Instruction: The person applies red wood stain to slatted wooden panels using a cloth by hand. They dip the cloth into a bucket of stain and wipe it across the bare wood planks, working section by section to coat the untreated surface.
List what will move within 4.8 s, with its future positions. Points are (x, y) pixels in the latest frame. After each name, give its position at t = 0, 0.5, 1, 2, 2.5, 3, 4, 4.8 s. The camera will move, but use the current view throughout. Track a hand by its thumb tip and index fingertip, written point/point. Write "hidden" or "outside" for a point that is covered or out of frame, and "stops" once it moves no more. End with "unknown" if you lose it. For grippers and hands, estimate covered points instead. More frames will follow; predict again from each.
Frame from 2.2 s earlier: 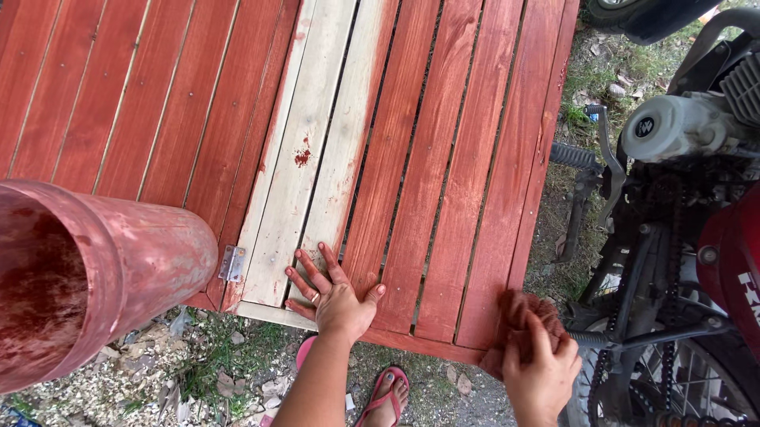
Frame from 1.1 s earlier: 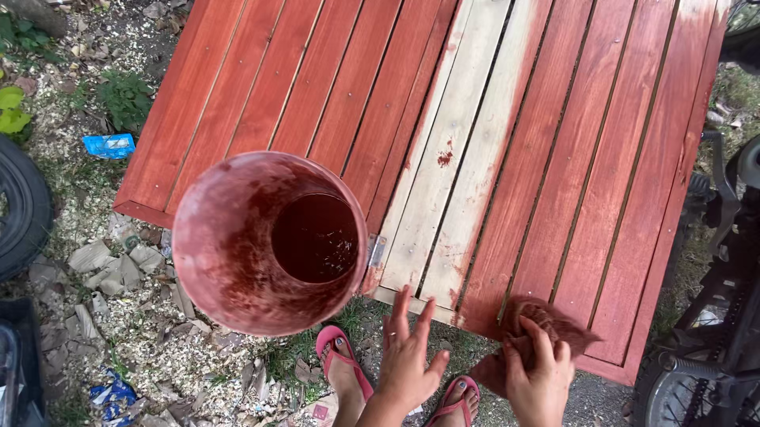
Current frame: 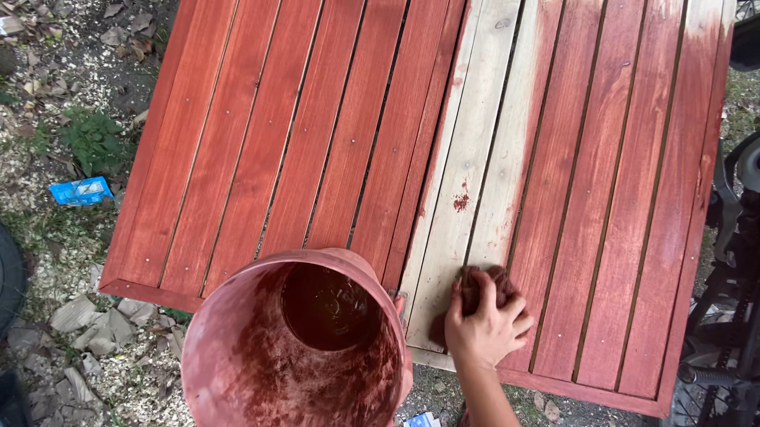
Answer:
red-stained cloth: (481, 297) (493, 208) (488, 164) (515, 3) (453, 260) (463, 169) (464, 79) (430, 268)
left hand: (387, 325)/(410, 299) (446, 287)/(440, 246) (434, 196)/(417, 169) (407, 167)/(401, 135) (408, 166)/(403, 134) (410, 172)/(406, 139) (409, 151)/(406, 118) (389, 130)/(391, 102)
right hand: (456, 288)/(480, 273) (475, 213)/(493, 186) (469, 165)/(486, 136) (492, 14)/outside (432, 256)/(441, 218) (453, 188)/(454, 151) (445, 103)/(452, 65) (406, 277)/(412, 251)

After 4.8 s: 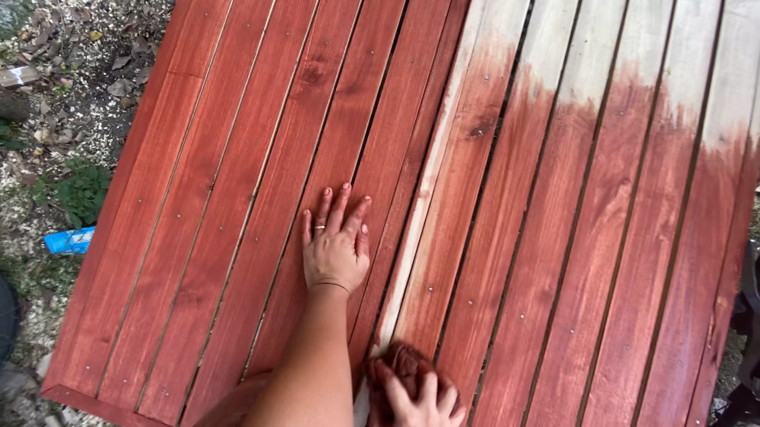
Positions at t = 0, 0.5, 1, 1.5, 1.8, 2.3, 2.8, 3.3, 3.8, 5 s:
red-stained cloth: (401, 377) (452, 141) (430, 257) (446, 243) (478, 79) (450, 155) (384, 354) outside (393, 324) (388, 425)
left hand: (364, 224)/(369, 193) (367, 242)/(373, 210) (369, 243)/(375, 211) (370, 248)/(374, 217) (370, 245)/(376, 213) (366, 243)/(371, 212) (357, 224)/(363, 192) (430, 252)/(407, 217) outside outside
right hand: (375, 384)/(383, 357) (426, 155)/(441, 128) (409, 281)/(418, 233) (435, 260)/(447, 228) (469, 74)/(487, 47) (431, 182)/(442, 143) (358, 384)/(368, 344) (382, 388)/(388, 369) (389, 349)/(389, 314) outside/(375, 401)

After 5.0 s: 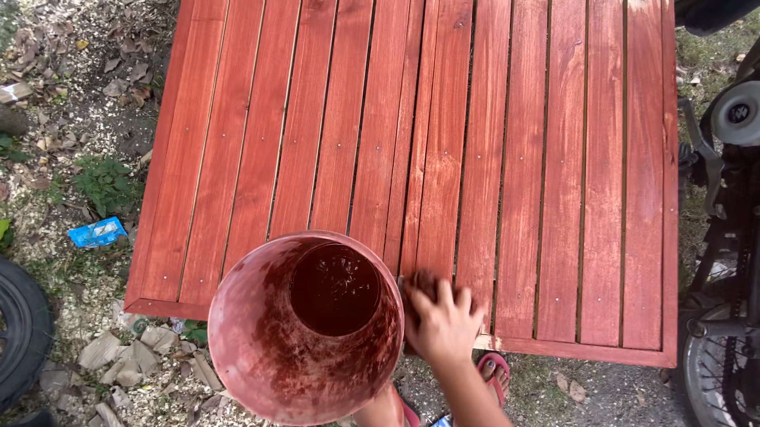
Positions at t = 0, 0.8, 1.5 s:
red-stained cloth: (425, 297) (517, 361) (455, 331)
right hand: (408, 311)/(411, 281) (494, 385)/(499, 352) (443, 347)/(448, 336)

